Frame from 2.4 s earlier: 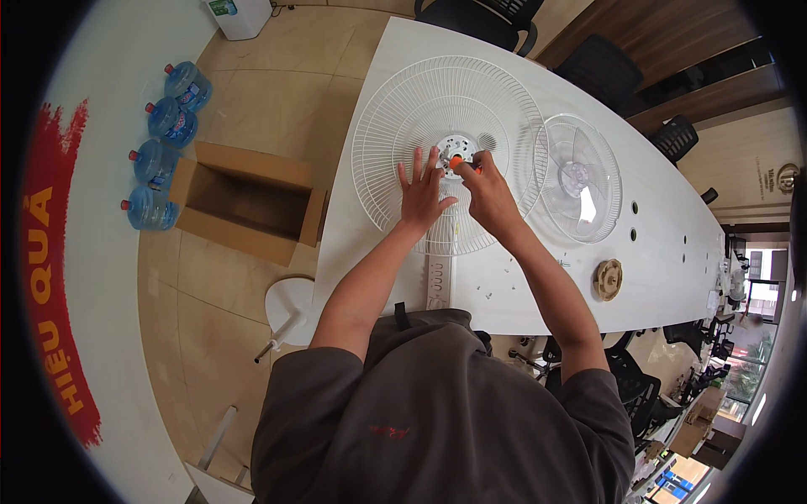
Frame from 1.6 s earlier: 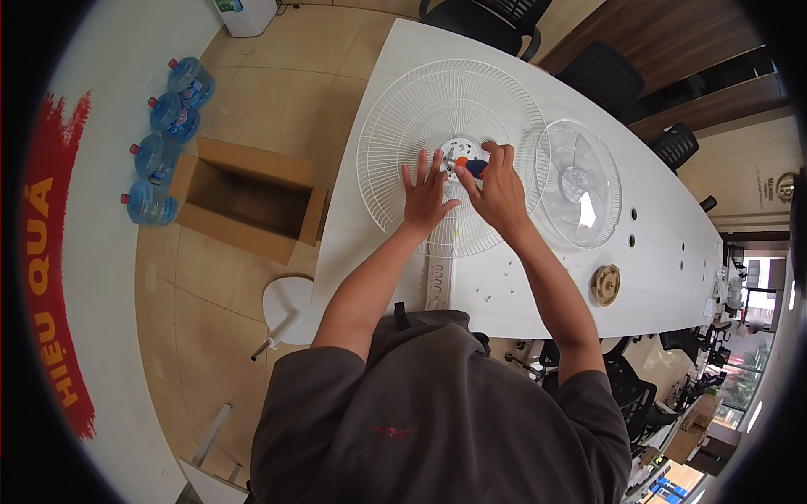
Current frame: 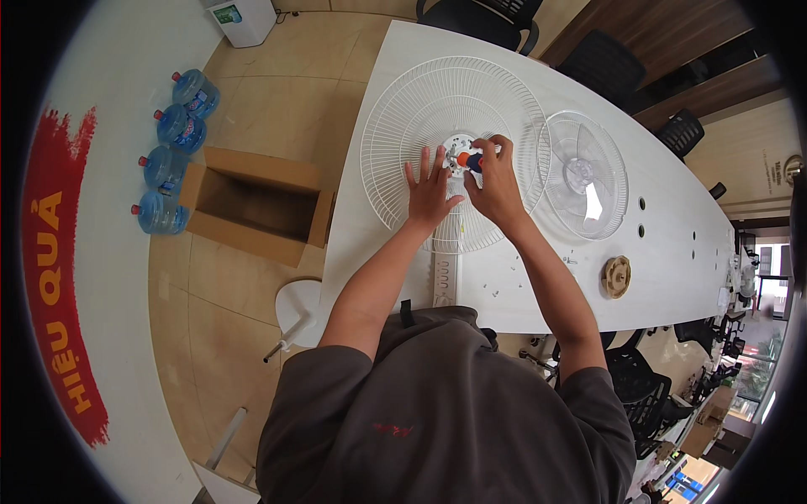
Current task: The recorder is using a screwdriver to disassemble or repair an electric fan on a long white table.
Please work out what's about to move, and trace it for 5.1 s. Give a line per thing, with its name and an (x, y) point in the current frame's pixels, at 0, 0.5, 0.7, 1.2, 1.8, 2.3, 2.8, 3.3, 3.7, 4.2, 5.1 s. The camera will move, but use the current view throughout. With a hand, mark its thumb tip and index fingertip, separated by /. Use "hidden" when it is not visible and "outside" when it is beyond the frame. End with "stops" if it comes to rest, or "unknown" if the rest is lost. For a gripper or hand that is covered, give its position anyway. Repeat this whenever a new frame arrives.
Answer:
right hand: (459, 171)/(470, 150) (467, 172)/(483, 145) (470, 166)/(487, 142) (471, 168)/(485, 145) (477, 170)/(478, 147) (481, 161)/(486, 151) (483, 166)/(488, 156) (479, 168)/(485, 158) (468, 173)/(470, 161) (472, 173)/(474, 152) (472, 168)/(480, 145)

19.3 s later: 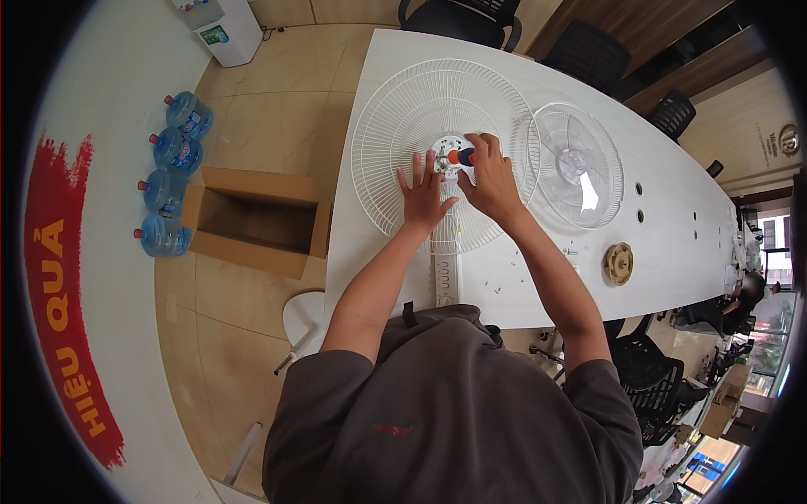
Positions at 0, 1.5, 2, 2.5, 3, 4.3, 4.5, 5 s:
right hand: (465, 165)/(469, 137) (471, 166)/(474, 155) (465, 170)/(465, 154) (466, 167)/(469, 142) (466, 164)/(467, 151) (457, 166)/(464, 145) (458, 162)/(474, 142) (462, 163)/(465, 147)

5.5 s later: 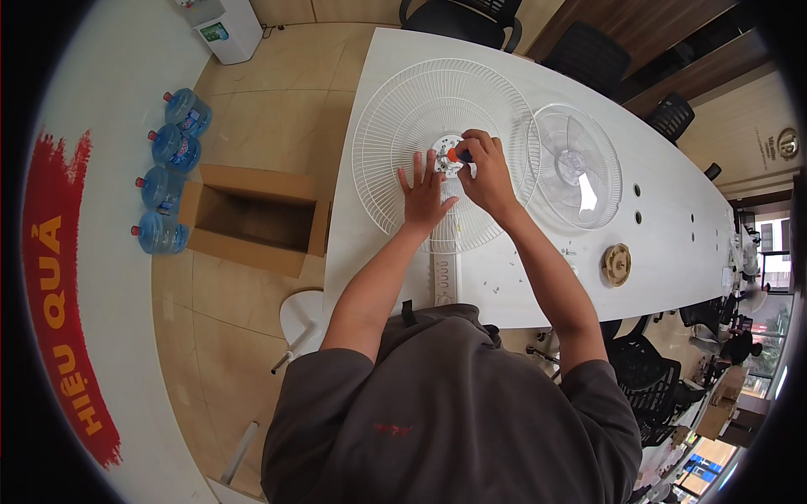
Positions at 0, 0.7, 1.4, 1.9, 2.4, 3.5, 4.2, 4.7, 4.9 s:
right hand: (461, 159)/(464, 143) (468, 159)/(465, 143) (471, 166)/(473, 152) stops

